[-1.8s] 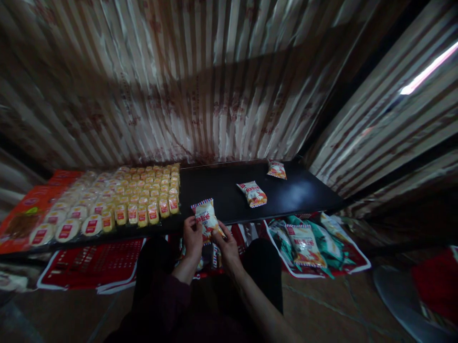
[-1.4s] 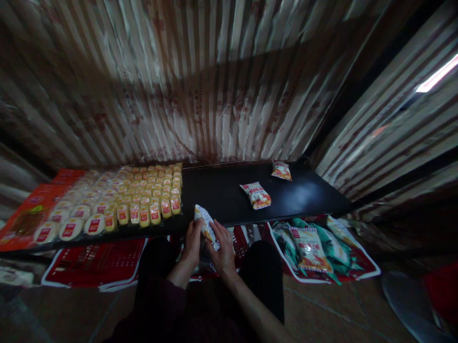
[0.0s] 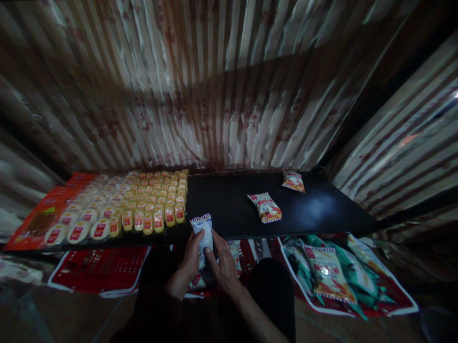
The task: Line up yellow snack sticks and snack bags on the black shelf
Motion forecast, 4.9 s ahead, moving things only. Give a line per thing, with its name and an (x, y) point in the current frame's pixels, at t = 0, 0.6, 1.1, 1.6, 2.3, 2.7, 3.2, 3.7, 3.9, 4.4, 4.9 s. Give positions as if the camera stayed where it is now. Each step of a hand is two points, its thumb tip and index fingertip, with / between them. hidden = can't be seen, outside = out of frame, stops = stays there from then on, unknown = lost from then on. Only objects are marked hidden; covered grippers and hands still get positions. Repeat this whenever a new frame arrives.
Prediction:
white and orange snack bag: (204, 236) (207, 232) (209, 224) (207, 218) (206, 207) (208, 200) (207, 190) (205, 181) (204, 179) (199, 176) (198, 175)
left hand: (203, 230)/(204, 226) (201, 221)/(206, 218) (207, 227)/(201, 216) (205, 224)/(199, 211) (202, 219)/(201, 209) (202, 219)/(202, 210) (203, 212)/(203, 202) (204, 197)/(202, 192) (203, 193)/(201, 189) (202, 189)/(200, 185) (201, 188)/(200, 183)
right hand: (208, 249)/(211, 231) (202, 244)/(208, 226) (213, 232)/(215, 223) (210, 225)/(214, 215) (212, 215)/(215, 205) (214, 208)/(216, 200) (212, 199)/(214, 192) (210, 189)/(209, 188) (208, 187)/(207, 185) (205, 183)/(203, 179) (202, 182)/(201, 177)

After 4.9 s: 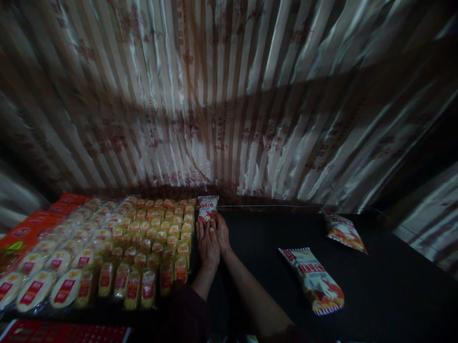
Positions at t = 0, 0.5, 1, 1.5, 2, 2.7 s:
left hand: (211, 230)/(209, 220) (209, 229)/(206, 220) (209, 229)/(207, 220) (210, 230)/(208, 221) (218, 252)/(219, 242) outside/(228, 325)
right hand: (212, 220)/(210, 213) (210, 221)/(209, 214) (210, 222)/(209, 213) (211, 223)/(214, 212) (221, 241)/(221, 228) (230, 325)/(220, 298)

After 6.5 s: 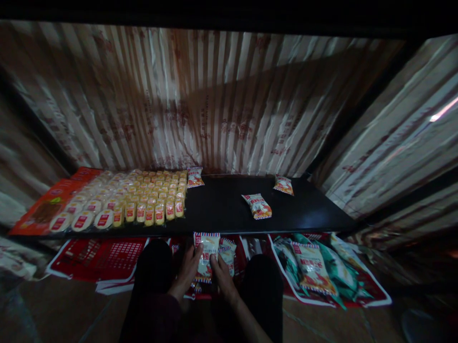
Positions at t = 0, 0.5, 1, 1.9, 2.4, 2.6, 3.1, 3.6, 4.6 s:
white and orange snack bag: (205, 256) (206, 254) (202, 238) (210, 221) (211, 216) (210, 214) (208, 212) (207, 209) (208, 203)
left hand: (203, 243)/(206, 243) (200, 238)/(205, 243) (195, 222)/(199, 230) (204, 220)/(205, 221) (205, 216)/(203, 217) (204, 214)/(202, 215) (201, 214)/(200, 214) (198, 212)/(196, 208) (199, 207)/(197, 201)
right hand: (213, 255)/(205, 249) (214, 245)/(206, 247) (213, 236)/(205, 236) (216, 227)/(215, 221) (216, 220)/(216, 217) (215, 217)/(215, 214) (213, 216)/(213, 213) (211, 211)/(213, 208) (211, 206)/(214, 203)

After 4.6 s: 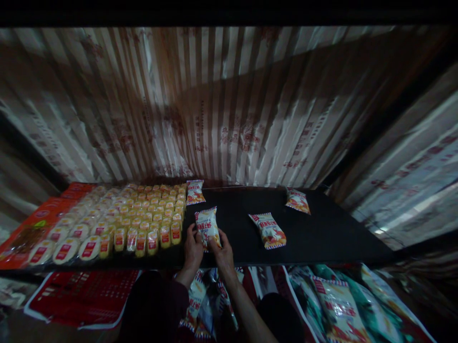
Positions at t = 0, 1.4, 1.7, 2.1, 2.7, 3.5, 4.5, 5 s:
white and orange snack bag: (208, 229) (208, 217) (207, 217) (205, 218) (196, 221) (201, 216) (203, 214) (202, 207)
left hand: (198, 233)/(195, 224) (201, 217)/(203, 217) (203, 217)/(203, 214) (204, 217)/(203, 214) (198, 222)/(197, 218) (190, 217)/(192, 211) (200, 227)/(194, 216) (200, 226)/(197, 212)
right hand: (211, 236)/(214, 228) (208, 226)/(213, 219) (207, 227)/(212, 218) (204, 231)/(209, 218) (203, 239)/(203, 223) (202, 225)/(205, 213) (208, 220)/(210, 212) (207, 212)/(208, 205)

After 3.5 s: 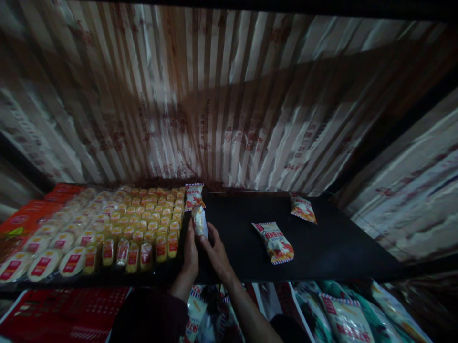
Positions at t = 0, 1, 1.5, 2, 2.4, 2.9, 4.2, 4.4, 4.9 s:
white and orange snack bag: (200, 225) (202, 222) (201, 215) (197, 209) (196, 207) (195, 206) (194, 210) stops
left hand: (189, 227)/(191, 219) (199, 237)/(193, 225) (199, 236)/(196, 220) (197, 230)/(194, 216) (197, 227)/(194, 215) (196, 225)/(195, 214) (203, 248)/(204, 234) (207, 263)/(207, 246) (203, 303)/(205, 276)
right hand: (202, 237)/(206, 222) (208, 230)/(210, 220) (207, 221)/(208, 211) (203, 214)/(206, 206) (202, 213)/(204, 205) (201, 212)/(207, 204) (209, 237)/(210, 225) (210, 249)/(210, 234) (209, 288)/(203, 269)

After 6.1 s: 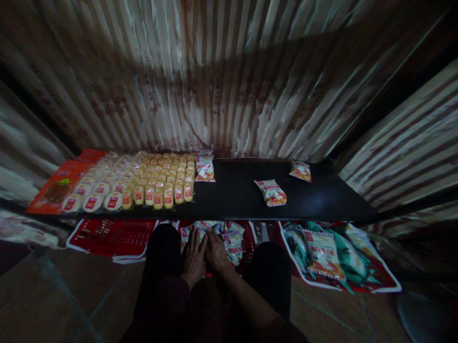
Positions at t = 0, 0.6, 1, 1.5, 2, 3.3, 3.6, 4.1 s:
white and orange snack bag: (202, 235) (202, 235) (203, 239) (205, 240) (209, 239) (215, 214) (216, 209) (213, 198)
left hand: (200, 255)/(206, 236) (199, 254)/(204, 234) (197, 251)/(202, 233) (197, 247)/(203, 229) (203, 245)/(204, 229) (215, 229)/(215, 210) (215, 223)/(215, 204) (212, 212)/(214, 195)
right hand: (209, 243)/(207, 231) (209, 240)/(207, 229) (208, 239)/(205, 227) (209, 233)/(210, 233) unknown

